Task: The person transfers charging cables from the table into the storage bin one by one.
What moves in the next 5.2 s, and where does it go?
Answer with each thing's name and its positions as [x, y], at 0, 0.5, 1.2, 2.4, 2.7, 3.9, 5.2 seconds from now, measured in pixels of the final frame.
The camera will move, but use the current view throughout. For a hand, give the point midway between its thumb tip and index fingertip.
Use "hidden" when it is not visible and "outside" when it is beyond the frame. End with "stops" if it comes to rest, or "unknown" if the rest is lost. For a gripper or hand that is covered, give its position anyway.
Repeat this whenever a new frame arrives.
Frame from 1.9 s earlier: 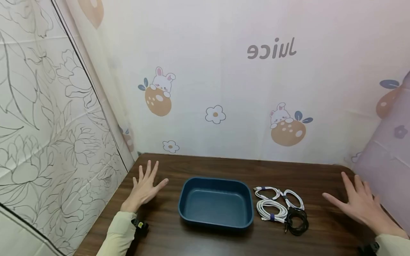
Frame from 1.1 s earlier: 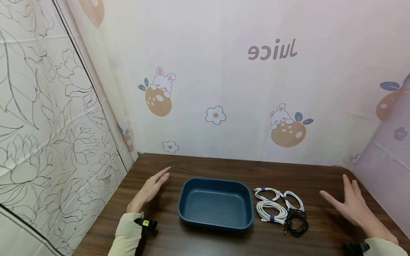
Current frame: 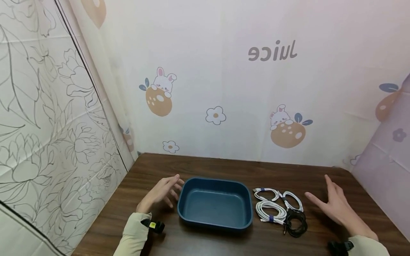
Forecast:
left hand: [187, 180] [188, 184] [192, 188] [191, 191] stops
right hand: [328, 184] [328, 182] [327, 180] [325, 183] [324, 185] [307, 198] [306, 202]

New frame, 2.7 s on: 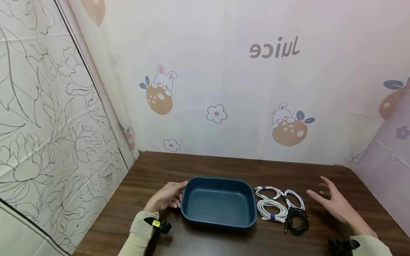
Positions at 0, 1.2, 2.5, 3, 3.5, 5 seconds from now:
small coiled white charging cable: [294, 200] [294, 200] [294, 200] [299, 204] [303, 205] [309, 203]
right hand: [326, 183] [308, 197] [307, 200] [313, 202] [314, 202] [320, 198]

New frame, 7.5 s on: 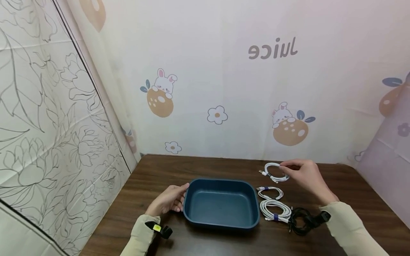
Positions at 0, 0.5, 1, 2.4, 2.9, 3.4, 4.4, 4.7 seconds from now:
small coiled white charging cable: [276, 172] [263, 171] [250, 170] [232, 173] [227, 175] [221, 176] [215, 183] [213, 186]
right hand: [287, 167] [273, 167] [260, 166] [241, 168] [236, 170] [230, 171] [222, 177] [221, 180]

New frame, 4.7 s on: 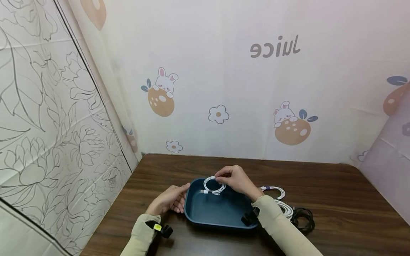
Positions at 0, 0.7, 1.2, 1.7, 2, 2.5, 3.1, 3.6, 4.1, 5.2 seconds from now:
small coiled white charging cable: [215, 186] [211, 191] [210, 198] [211, 201] [212, 203] stops
right hand: [222, 180] [218, 185] [215, 191] [215, 193] [216, 196] [216, 198] [217, 195] [219, 182] [236, 172] [268, 173]

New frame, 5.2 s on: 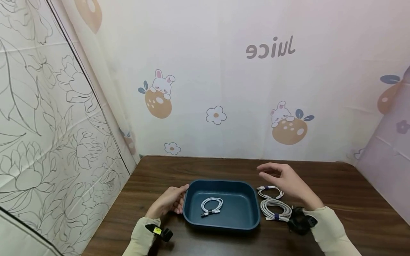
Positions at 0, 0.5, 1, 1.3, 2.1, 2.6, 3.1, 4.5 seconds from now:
right hand: [266, 173] [283, 174] [299, 172] [311, 171] [319, 177] [312, 183] [309, 193] [308, 207]

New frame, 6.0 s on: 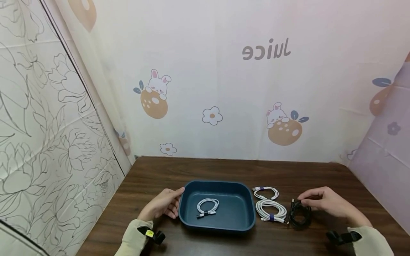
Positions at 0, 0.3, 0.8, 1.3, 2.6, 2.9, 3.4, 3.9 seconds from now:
coiled black charging cable: [300, 214] [299, 212] [299, 210] [295, 205] [281, 194] [278, 191] [268, 187] [261, 184]
right hand: [310, 202] [309, 201] [309, 198] [304, 195] [290, 183] [286, 180] [277, 177] [270, 174]

